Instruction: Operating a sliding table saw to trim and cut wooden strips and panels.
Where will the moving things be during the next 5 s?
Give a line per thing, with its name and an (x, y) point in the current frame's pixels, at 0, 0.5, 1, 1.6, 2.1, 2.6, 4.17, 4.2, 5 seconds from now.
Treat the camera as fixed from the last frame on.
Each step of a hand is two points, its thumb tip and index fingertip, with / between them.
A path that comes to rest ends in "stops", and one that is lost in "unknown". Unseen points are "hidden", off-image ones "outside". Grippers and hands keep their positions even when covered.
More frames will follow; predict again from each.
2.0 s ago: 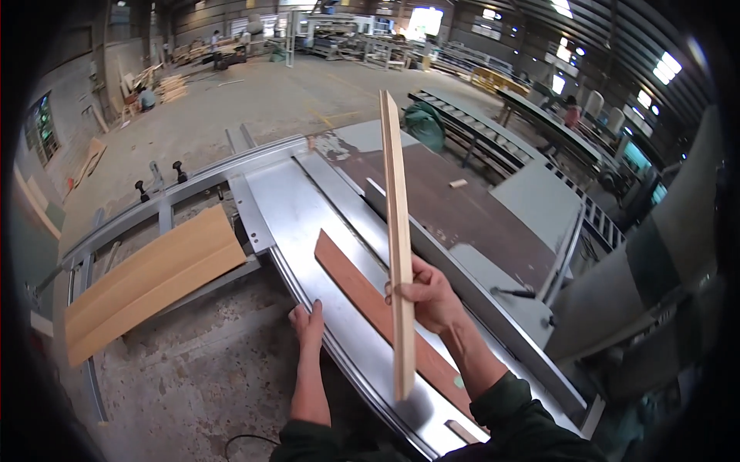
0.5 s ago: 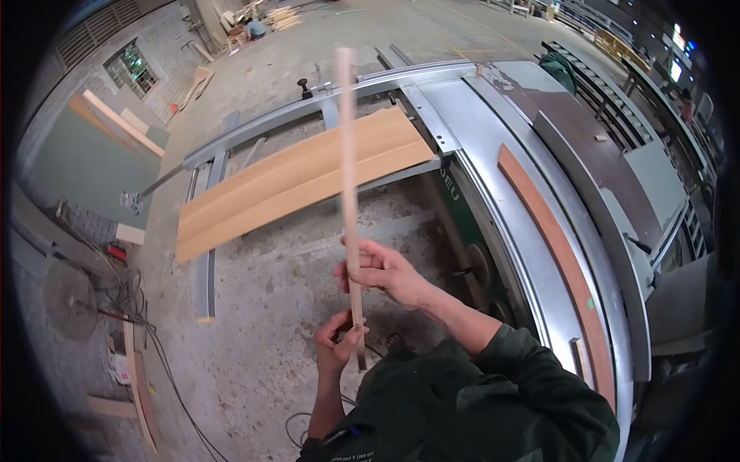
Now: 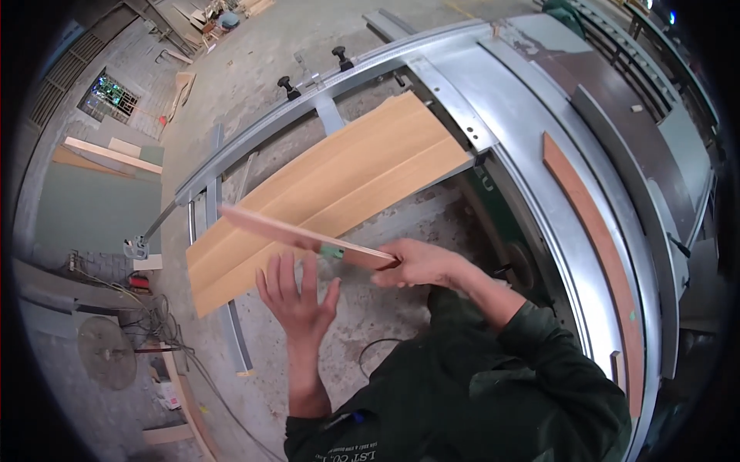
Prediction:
grooved reddish wooden strip with green label: (353, 255) (358, 208) (388, 217) (402, 219) (395, 214) (378, 230) (397, 227) stops
left hand: (334, 279)/(316, 255) (306, 206)/(307, 181) (342, 239)/(334, 232) (317, 259)/(329, 234) (323, 258)/(328, 239) (325, 254)/(332, 245) (297, 273)/(301, 269) (296, 272)/(300, 268) (300, 267)/(308, 265)
right hand: (373, 271)/(376, 274) (381, 229)/(376, 209) (423, 207)/(431, 208) (430, 202)/(412, 203) (403, 193)/(400, 198) (409, 201)/(410, 206) (444, 183)/(444, 180) (448, 180)/(449, 176) (448, 178)/(461, 175)

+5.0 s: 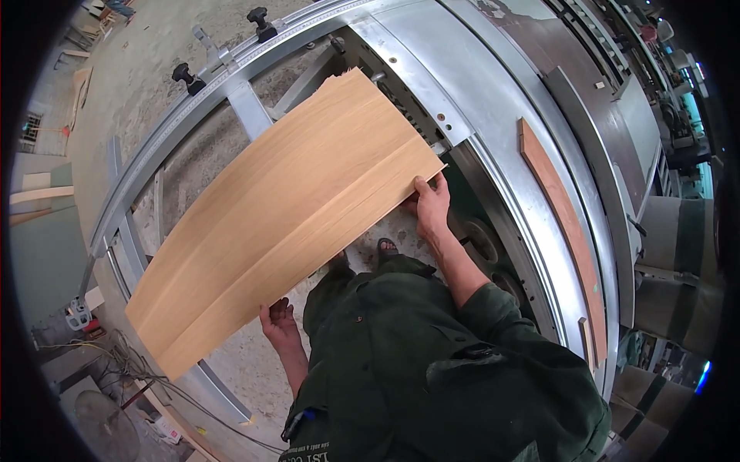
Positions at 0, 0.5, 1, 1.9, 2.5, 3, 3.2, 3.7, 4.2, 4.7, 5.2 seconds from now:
grooved reddish wooden strip with green label: (360, 237) (354, 242) (335, 263) (331, 282) (347, 276) (352, 266) (348, 262) (346, 246) (308, 222) (324, 228) (352, 230)
left hand: (261, 305)/(267, 297) (285, 288)/(290, 281) (288, 290)/(291, 282) (277, 311)/(279, 301) (274, 317)/(276, 303) (268, 313)/(273, 301) (281, 320)/(284, 318) (297, 283)/(276, 254) (283, 277)/(264, 255) (287, 281)/(269, 255) (297, 283)/(277, 258)
right hand: (418, 178)/(429, 169) (417, 176)/(422, 172) (357, 224)/(360, 219) (368, 224)/(370, 221) (372, 219)/(365, 225) (370, 216)/(364, 227) (370, 215)/(364, 227) (363, 214)/(355, 222) (357, 204)/(396, 196) (361, 205)/(398, 197) (368, 205)/(399, 188)

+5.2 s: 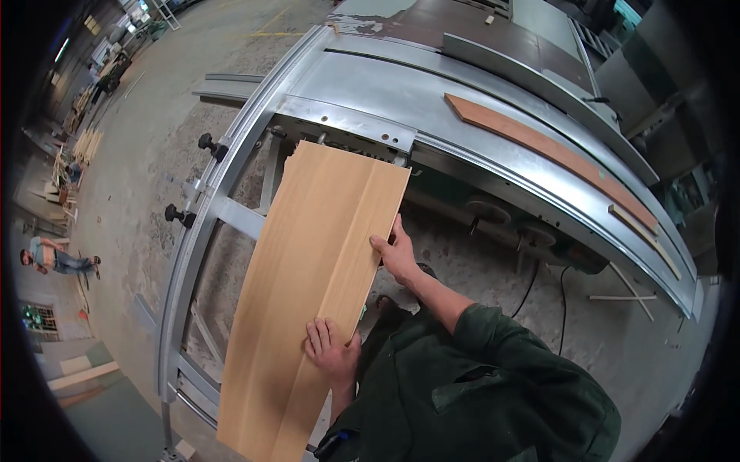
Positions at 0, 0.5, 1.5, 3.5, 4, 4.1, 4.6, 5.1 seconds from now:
grooved reddish wooden strip with green label: (377, 268) (393, 256) hidden (270, 310) stops
long reddish mitred wooden strip with green label: (567, 156) (567, 156) (567, 156) hidden hidden (658, 144) (609, 182) (596, 164)
left hand: (354, 332)/(327, 320) (367, 333)/(344, 316) (422, 288)/(409, 269) unknown
right hand: (374, 237)/(390, 210) (389, 238)/(402, 218) (549, 279)/(541, 275) (689, 203)/(688, 183) (695, 197)/(698, 186) (701, 194)/(707, 188) (657, 209)/(657, 197) (629, 181)/(630, 173)

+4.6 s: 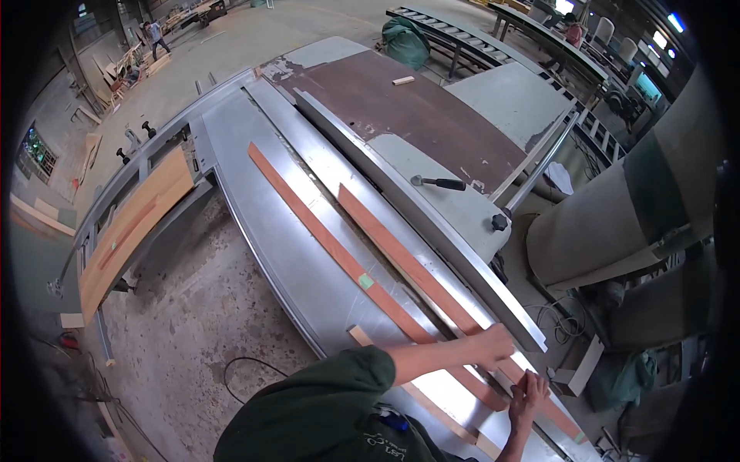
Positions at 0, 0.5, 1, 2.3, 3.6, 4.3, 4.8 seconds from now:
long reddish mitred wooden strip with green label: (457, 314) (445, 274) (424, 236) (380, 195) (354, 163) (373, 182) (373, 181)
left hand: (494, 360)/(494, 356) (392, 212)/(376, 205) (372, 188)/(365, 186) (335, 148)/(328, 144) (307, 123)/(306, 123) (336, 148)/(334, 143) (326, 140)/(324, 138)
right hand: (516, 389)/(528, 372) (473, 326)/(477, 315) (444, 279)/(443, 268) (400, 233)/(392, 212) (355, 192)/(352, 172) (347, 176)/(347, 164) (431, 268)/(428, 255)

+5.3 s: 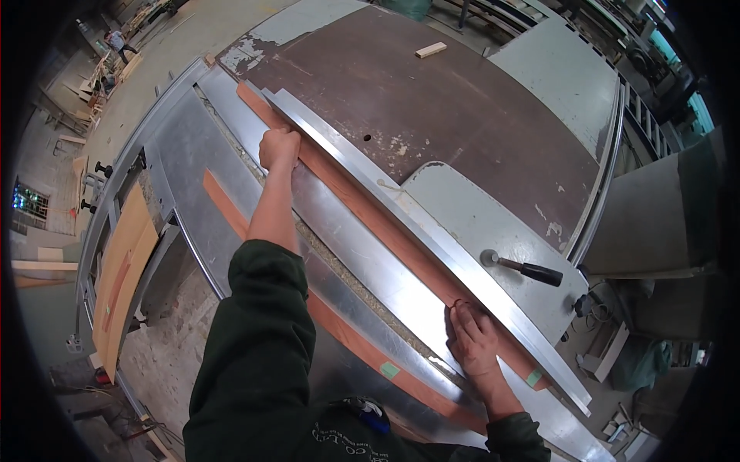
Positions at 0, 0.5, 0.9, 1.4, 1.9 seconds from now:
long reddish mitred wooden strip with green label: (385, 228) (360, 210) (382, 224) (377, 223) (364, 214)
left hand: (289, 135)/(289, 135) (269, 119)/(272, 119) (334, 175)/(327, 175) (326, 169)/(322, 172) (307, 153)/(303, 155)
right hand: (457, 323)/(452, 312) (421, 307)/(414, 276) (419, 295)/(414, 268) (483, 348)/(481, 334) (461, 326)/(461, 318)

